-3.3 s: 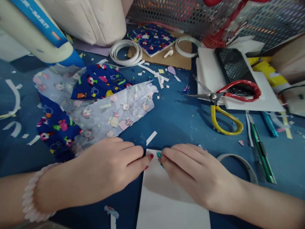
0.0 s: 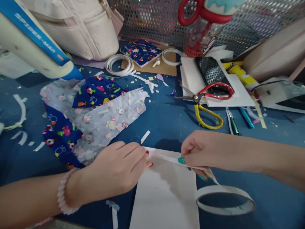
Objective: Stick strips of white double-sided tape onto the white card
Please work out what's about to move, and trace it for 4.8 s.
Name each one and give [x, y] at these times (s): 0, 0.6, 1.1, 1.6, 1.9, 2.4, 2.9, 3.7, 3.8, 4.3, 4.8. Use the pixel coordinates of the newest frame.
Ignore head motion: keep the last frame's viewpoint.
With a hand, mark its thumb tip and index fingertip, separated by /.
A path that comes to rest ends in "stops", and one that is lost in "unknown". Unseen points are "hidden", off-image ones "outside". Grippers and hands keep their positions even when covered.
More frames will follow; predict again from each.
roll of white double-sided tape: [225, 200] [232, 205] [234, 207] [234, 206] [233, 203] [229, 206] [244, 216] [240, 211] [240, 211] [238, 213] [232, 211]
left hand: [150, 162]/[145, 160] [148, 161]/[145, 160] [150, 161]/[146, 158] [150, 162]/[147, 157] [147, 164]/[151, 160] [154, 163]/[170, 158] [169, 170]/[169, 160] [166, 171]/[172, 157] [166, 171]/[172, 156] [165, 172]/[172, 156] [170, 172]/[183, 158]
right hand: [189, 166]/[196, 176] [186, 167]/[191, 171] [183, 166]/[191, 170] [185, 165]/[194, 170] [185, 165]/[193, 171] [186, 164]/[196, 172] [203, 170]/[213, 180] [207, 169]/[217, 180] [208, 169]/[217, 179] [205, 169]/[219, 181] [205, 168]/[212, 178]

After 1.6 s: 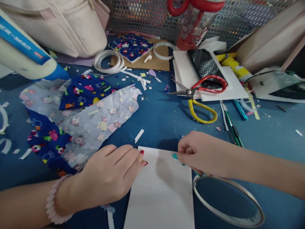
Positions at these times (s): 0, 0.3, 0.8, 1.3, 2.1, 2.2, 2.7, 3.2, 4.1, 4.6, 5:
white card: [160, 195] [160, 195] [160, 195] [160, 195] [160, 195] [160, 195] [160, 195] [160, 195] outside [177, 158] [157, 144]
roll of white double-sided tape: [228, 200] [226, 198] [219, 195] [230, 201] [229, 199] [228, 199] [227, 201] [222, 197] [300, 216] [249, 205] [180, 149]
left hand: [144, 162]/[141, 157] [140, 164]/[145, 160] [149, 162]/[165, 156] [164, 169]/[164, 158] [161, 169]/[167, 154] [161, 170]/[167, 154] [160, 170]/[167, 154] [166, 169]/[178, 154] unknown
right hand: [180, 162]/[189, 167] [180, 162]/[188, 167] [181, 161]/[191, 168] [198, 165]/[208, 175] [202, 165]/[212, 174] [202, 164]/[212, 174] [200, 164]/[214, 176] [200, 164]/[207, 173] unknown

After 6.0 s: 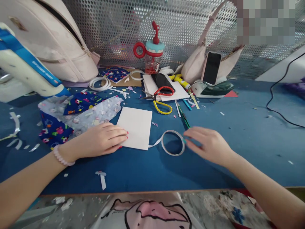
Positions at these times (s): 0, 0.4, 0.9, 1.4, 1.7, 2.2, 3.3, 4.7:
white card: [134, 127] [134, 124] [132, 121] [134, 120] [134, 120] [135, 120] [134, 120] [138, 133]
roll of white double-sided tape: [173, 142] [173, 142] [173, 142] [173, 142] [173, 142] [173, 142] [173, 142] [190, 135]
green craft knife: [184, 117] [189, 119] [175, 122] [151, 133] [150, 132] [150, 132] [175, 117] hidden
left hand: [120, 143]/[127, 141] [115, 137]/[124, 135] [128, 139]/[133, 142] [139, 137]/[137, 136] [139, 135]/[136, 135] [139, 136]/[136, 135] [137, 143]/[137, 136] [122, 112]/[119, 120]
right hand: [187, 139]/[183, 138] [187, 118]/[190, 119] [177, 120]/[172, 123] [154, 122]/[151, 126] [153, 122]/[152, 125] [152, 122]/[153, 126] [179, 116]/[171, 117] [172, 129]/[172, 126]

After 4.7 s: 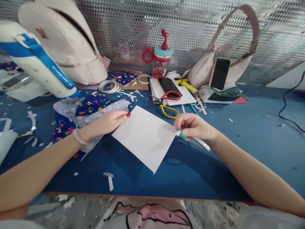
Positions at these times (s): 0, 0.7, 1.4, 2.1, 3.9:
white card: [145, 137] [157, 151] [157, 150] [157, 150] [156, 146]
roll of white double-sided tape: [199, 141] [185, 146] [184, 151] [184, 152] [178, 131]
left hand: [130, 115]/[127, 122] [144, 138]/[150, 132] [153, 195]/[170, 176] [151, 226]/[162, 224] [134, 137]/[131, 142]
right hand: [181, 134]/[180, 131] [165, 137]/[165, 139] [164, 134]/[164, 133] [162, 137]/[163, 135] [178, 137]/[165, 131]

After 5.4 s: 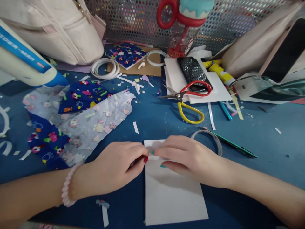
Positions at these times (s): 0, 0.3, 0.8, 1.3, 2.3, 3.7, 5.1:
left hand: [142, 156]/[145, 161] [140, 153]/[147, 156] [136, 145]/[140, 150] [138, 146]/[141, 150] [139, 146]/[141, 148] [137, 153]/[144, 153] [140, 155]/[144, 153]
right hand: [163, 158]/[155, 158] [161, 155]/[154, 155] [161, 152]/[156, 153] [160, 150]/[155, 153] [160, 150]/[155, 153] [160, 149]/[157, 153] [192, 147]/[183, 151]

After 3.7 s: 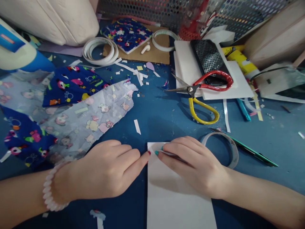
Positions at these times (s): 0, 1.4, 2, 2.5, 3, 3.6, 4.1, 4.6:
left hand: [138, 160]/[146, 158] [143, 161]/[147, 158] [145, 163]/[145, 160] [144, 161]/[143, 161] [142, 161]/[142, 161] [157, 168]/[167, 162] [169, 167]/[183, 155] [171, 161]/[190, 152]
right hand: [167, 156]/[162, 159] [204, 153]/[193, 156] [215, 156]/[191, 151] [219, 159]/[192, 152] [219, 160]/[193, 153] [215, 161]/[192, 152] [220, 165]/[199, 157] unknown

